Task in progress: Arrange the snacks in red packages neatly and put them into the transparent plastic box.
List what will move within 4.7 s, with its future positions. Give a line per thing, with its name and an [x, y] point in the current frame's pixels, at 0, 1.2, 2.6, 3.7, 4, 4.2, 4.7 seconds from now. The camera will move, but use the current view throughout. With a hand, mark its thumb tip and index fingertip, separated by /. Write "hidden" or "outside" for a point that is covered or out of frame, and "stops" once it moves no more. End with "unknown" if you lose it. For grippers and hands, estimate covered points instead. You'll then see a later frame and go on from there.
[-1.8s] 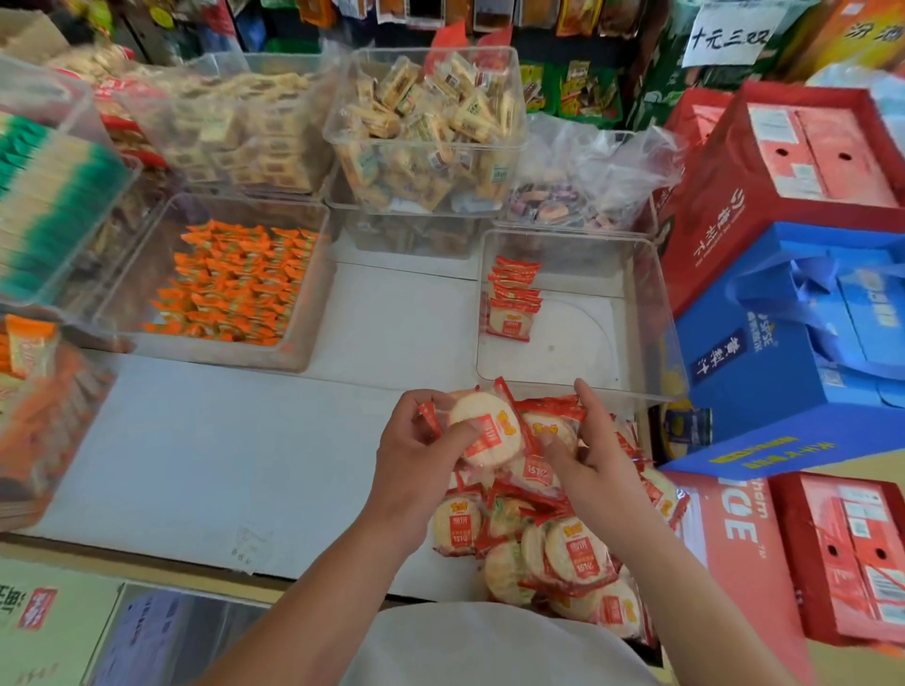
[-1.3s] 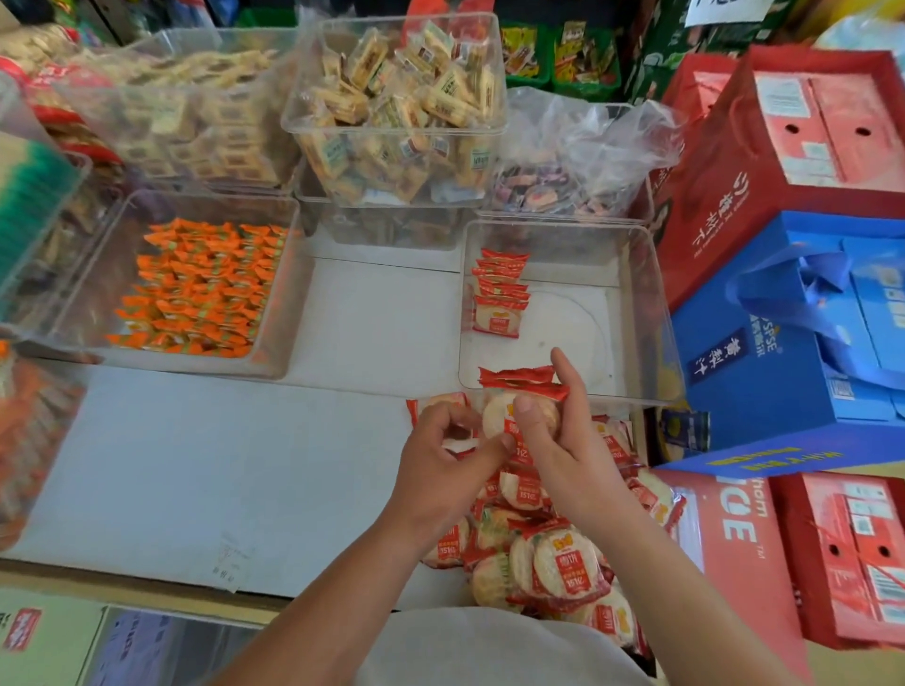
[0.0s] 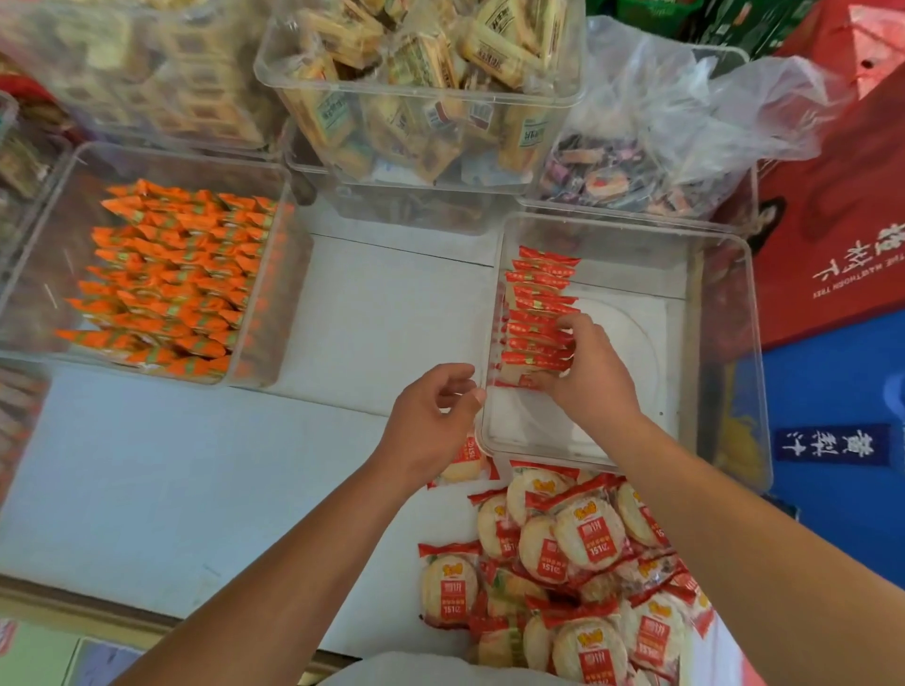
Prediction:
bunch of red-wrapped rice cracker packets: hidden [498, 629] outside [686, 577] [690, 619] [685, 634] [615, 528]
red-wrapped rice cracker packet: [590, 530] [590, 530] [590, 530] [590, 553] [636, 636] [654, 677] [594, 581]
left hand: [473, 387]/[470, 367] [463, 624]/[460, 564] outside [590, 562]/[568, 506] [642, 646]/[625, 585] [658, 670]/[634, 620] [585, 573]/[570, 485]
right hand: [529, 371]/[555, 324] [500, 661]/[503, 613] outside [696, 590]/[732, 551] [727, 636]/[720, 551] [722, 679]/[702, 562] [603, 589]/[631, 497]

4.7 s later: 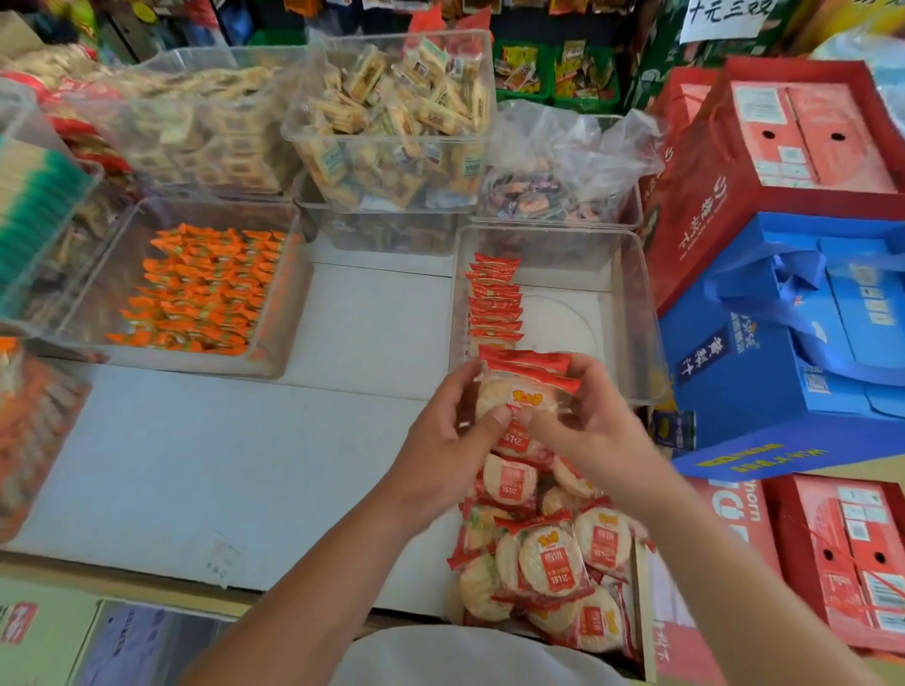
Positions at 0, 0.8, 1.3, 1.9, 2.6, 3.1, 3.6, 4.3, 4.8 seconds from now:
bunch of red-wrapped rice cracker packets: [529, 385] [491, 343] stops
red-wrapped rice cracker packet: [513, 412] [484, 372] [485, 380] stops
red-wrapped rice cracker packet: hidden [515, 559] [515, 559] [515, 559] [514, 555] [466, 524] [519, 545] [619, 542] [586, 466]
red-wrapped rice cracker packet: [552, 560] [552, 560] [552, 560] [552, 560] [547, 560] [566, 551] [547, 550] [633, 530] [603, 461]
red-wrapped rice cracker packet: [508, 480] [508, 480] [508, 480] [508, 480] [508, 480] [508, 480] [508, 480] [513, 477] [548, 469]
left hand: [506, 405]/[496, 357] [452, 346]/[441, 331] [449, 359]/[451, 355] [461, 480]/[464, 470] [529, 576]/[509, 545] [457, 529]/[451, 505] [508, 548]/[492, 525] [523, 488]/[495, 455] [543, 472]/[535, 437]
right hand: [518, 412]/[537, 362] [493, 374]/[499, 340] [488, 366]/[505, 357] [549, 448]/[558, 433] [542, 562]/[572, 523] [570, 541]/[590, 540] [570, 527]/[554, 536] [620, 528]/[650, 490] [607, 446]/[626, 408]

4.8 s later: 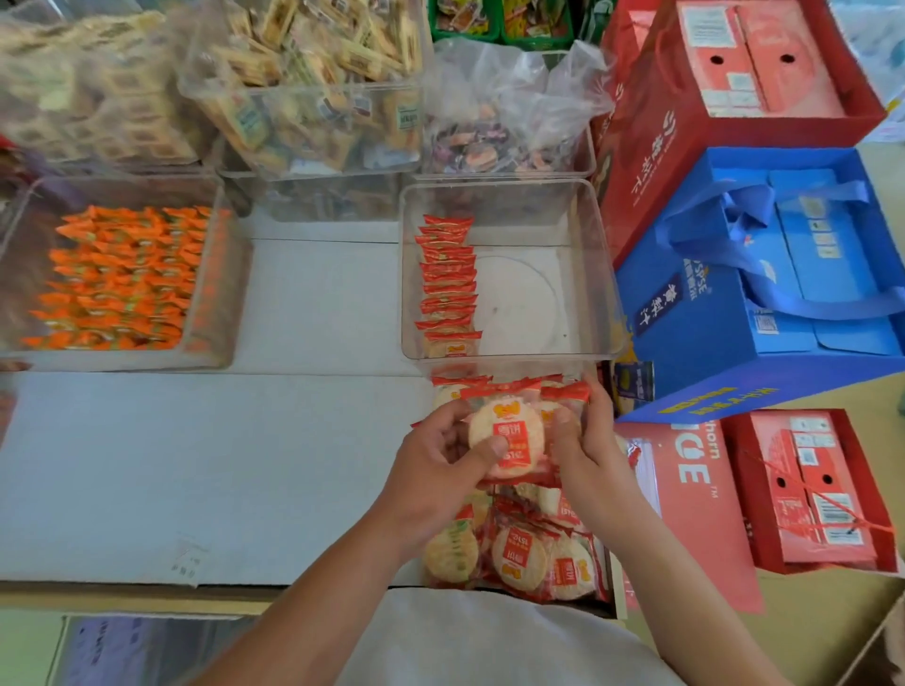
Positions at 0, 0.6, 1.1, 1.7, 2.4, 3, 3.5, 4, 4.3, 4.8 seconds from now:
red-wrapped rice cracker packet: [544, 429] [509, 287] [512, 239] [498, 234] [498, 234] [498, 234] hidden hidden hidden hidden
red-wrapped rice cracker packet: [560, 421] [518, 274] [513, 227] [501, 220] [501, 220] [501, 220] hidden hidden hidden hidden
red-wrapped rice cracker packet: [506, 436] [496, 306] [508, 253] [494, 254] stops
red-wrapped rice cracker packet: [462, 403] [462, 403] [462, 403] [462, 403] [458, 405] [441, 429] [476, 497] [654, 541] [673, 499] [637, 477]
red-wrapped rice cracker packet: [554, 402] [554, 402] [554, 402] [554, 402] [554, 402] [547, 410] [506, 503] [666, 532] [680, 488] [647, 466]
red-wrapped rice cracker packet: [540, 435] [540, 435] [540, 435] [540, 435] [540, 435] [540, 435] [540, 435] [540, 435] [544, 437] [504, 417]
left hand: [500, 439]/[491, 404] [488, 303]/[456, 249] [426, 242]/[422, 230] [406, 281]/[405, 266] [471, 423]/[439, 416] [433, 443]/[412, 439] [467, 507]/[459, 471] [523, 503]/[524, 491] [545, 451]/[529, 403] [514, 429]/[503, 411]
right hand: [563, 406]/[582, 365] [502, 304]/[514, 256] [491, 259]/[516, 230] [502, 250]/[530, 241] [581, 419]/[587, 415] [540, 408]/[562, 381] [522, 482]/[525, 475] [668, 522]/[687, 502] [683, 484]/[694, 436] [652, 471]/[662, 443]

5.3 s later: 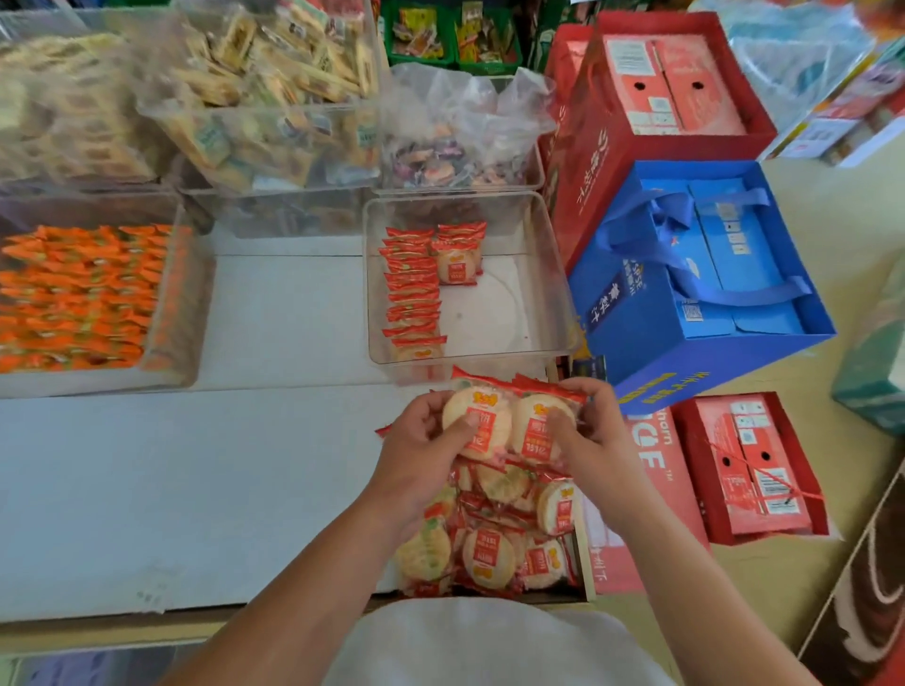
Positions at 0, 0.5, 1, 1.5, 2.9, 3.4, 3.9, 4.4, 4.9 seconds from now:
red-wrapped rice cracker packet: [540, 429] [498, 316] [477, 260] [460, 260] [467, 275] hidden hidden hidden hidden
red-wrapped rice cracker packet: [552, 419] [505, 310] [482, 251] [460, 250] [468, 264] hidden hidden hidden hidden
red-wrapped rice cracker packet: [478, 421] [485, 327] [472, 281] [461, 283] [460, 299] stops
red-wrapped rice cracker packet: [559, 506] [559, 506] [559, 506] [559, 506] [563, 501] [546, 471] [511, 499] [512, 470] [482, 420]
red-wrapped rice cracker packet: [563, 444] [563, 444] [563, 444] [563, 444] [565, 444] [590, 451] [531, 473] [524, 455] [493, 405]
left hand: [479, 417]/[468, 399] [480, 329]/[460, 291] [401, 272]/[392, 255] [381, 285]/[376, 268] [567, 513]/[536, 474] [549, 473]/[528, 460] [501, 498]/[484, 480] [423, 459]/[407, 446] [403, 441]/[388, 444]
right hand: [553, 413]/[558, 386] [483, 330]/[503, 306] [466, 286]/[477, 254] [456, 286]/[467, 247] [572, 454]/[587, 430] [608, 451]/[611, 439] [544, 451]/[538, 442] [505, 460]/[512, 427] [486, 409]/[491, 378]

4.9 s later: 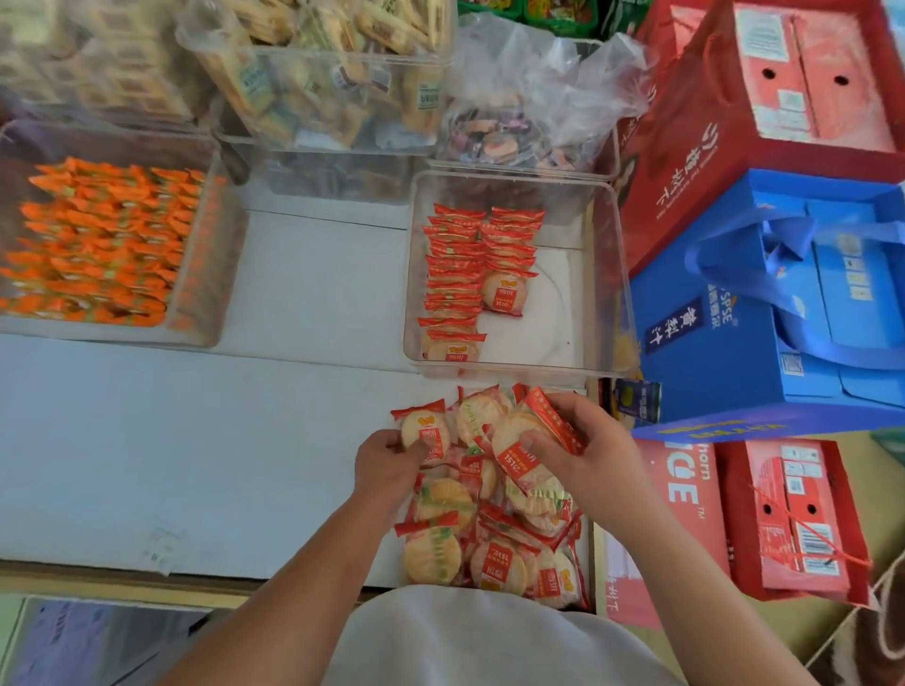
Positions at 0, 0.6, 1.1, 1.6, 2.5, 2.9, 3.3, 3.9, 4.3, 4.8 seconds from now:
red-wrapped rice cracker packet: [522, 444] [513, 381] [533, 295] [507, 299] [511, 295] [511, 295] hidden hidden hidden hidden
red-wrapped rice cracker packet: [537, 430] [519, 365] [540, 282] [509, 287] [513, 283] [513, 283] hidden hidden hidden hidden
red-wrapped rice cracker packet: [426, 434] [487, 409] [519, 322] [504, 323] stops
red-wrapped rice cracker packet: [444, 501] [444, 501] [444, 501] [444, 501] [430, 503] [417, 489] [453, 477] [490, 487] [442, 458] [472, 450]
red-wrapped rice cracker packet: [539, 495] [539, 495] [539, 495] [539, 495] [526, 491] [528, 481] [504, 459] [511, 464] [551, 433] [545, 430]
left hand: [427, 439]/[410, 439] [475, 406]/[476, 372] [499, 302]/[498, 268] [425, 312]/[424, 289] [436, 524]/[421, 461] [423, 503]/[406, 492] [474, 500]/[436, 510] [509, 546]/[471, 509] [446, 485]/[433, 454] [453, 466]/[444, 418]
right hand: [529, 432]/[538, 397] [539, 340]/[509, 341] [520, 301]/[516, 265] [501, 323]/[491, 282] [518, 463]/[523, 447] [530, 503]/[562, 450] [524, 490]/[530, 477] [536, 476]/[511, 437] [570, 463]/[593, 403] [557, 430]/[585, 390]

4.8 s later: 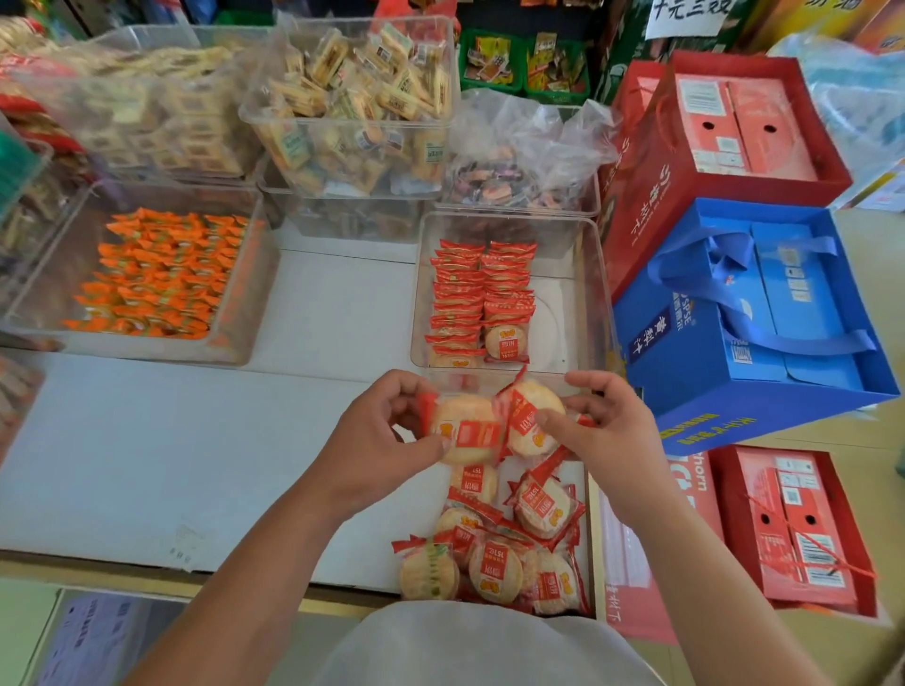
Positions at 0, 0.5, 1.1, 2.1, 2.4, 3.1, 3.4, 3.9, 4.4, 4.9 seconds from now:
red-wrapped rice cracker packet: [465, 429] [466, 412] [519, 332] [510, 365] stops
red-wrapped rice cracker packet: [532, 419] [508, 392] [530, 318] [510, 342] stops
red-wrapped rice cracker packet: [428, 573] [428, 573] [428, 573] [428, 573] [433, 580] [435, 526] [482, 487] [476, 477] [450, 499] [480, 503]
red-wrapped rice cracker packet: [496, 569] [496, 569] [496, 569] [496, 569] [496, 569] [514, 532] [544, 503] [547, 494] [554, 490] [538, 496]
left hand: [449, 440]/[441, 398] [478, 400]/[459, 358] [436, 325]/[430, 303] [437, 479]/[437, 464] [425, 582]/[413, 520] [438, 532]/[427, 509] [478, 512]/[469, 487] [461, 515]/[435, 449] [433, 498]/[445, 471] [472, 517]/[475, 465]
right hand: [540, 412]/[564, 379] [513, 380]/[514, 357] [526, 336]/[527, 304] [508, 423]/[518, 416] [525, 567]/[539, 541] [517, 536]/[531, 514] [546, 495]/[561, 475] [557, 505]/[558, 471] [567, 494]/[563, 471] [537, 510]/[546, 459]

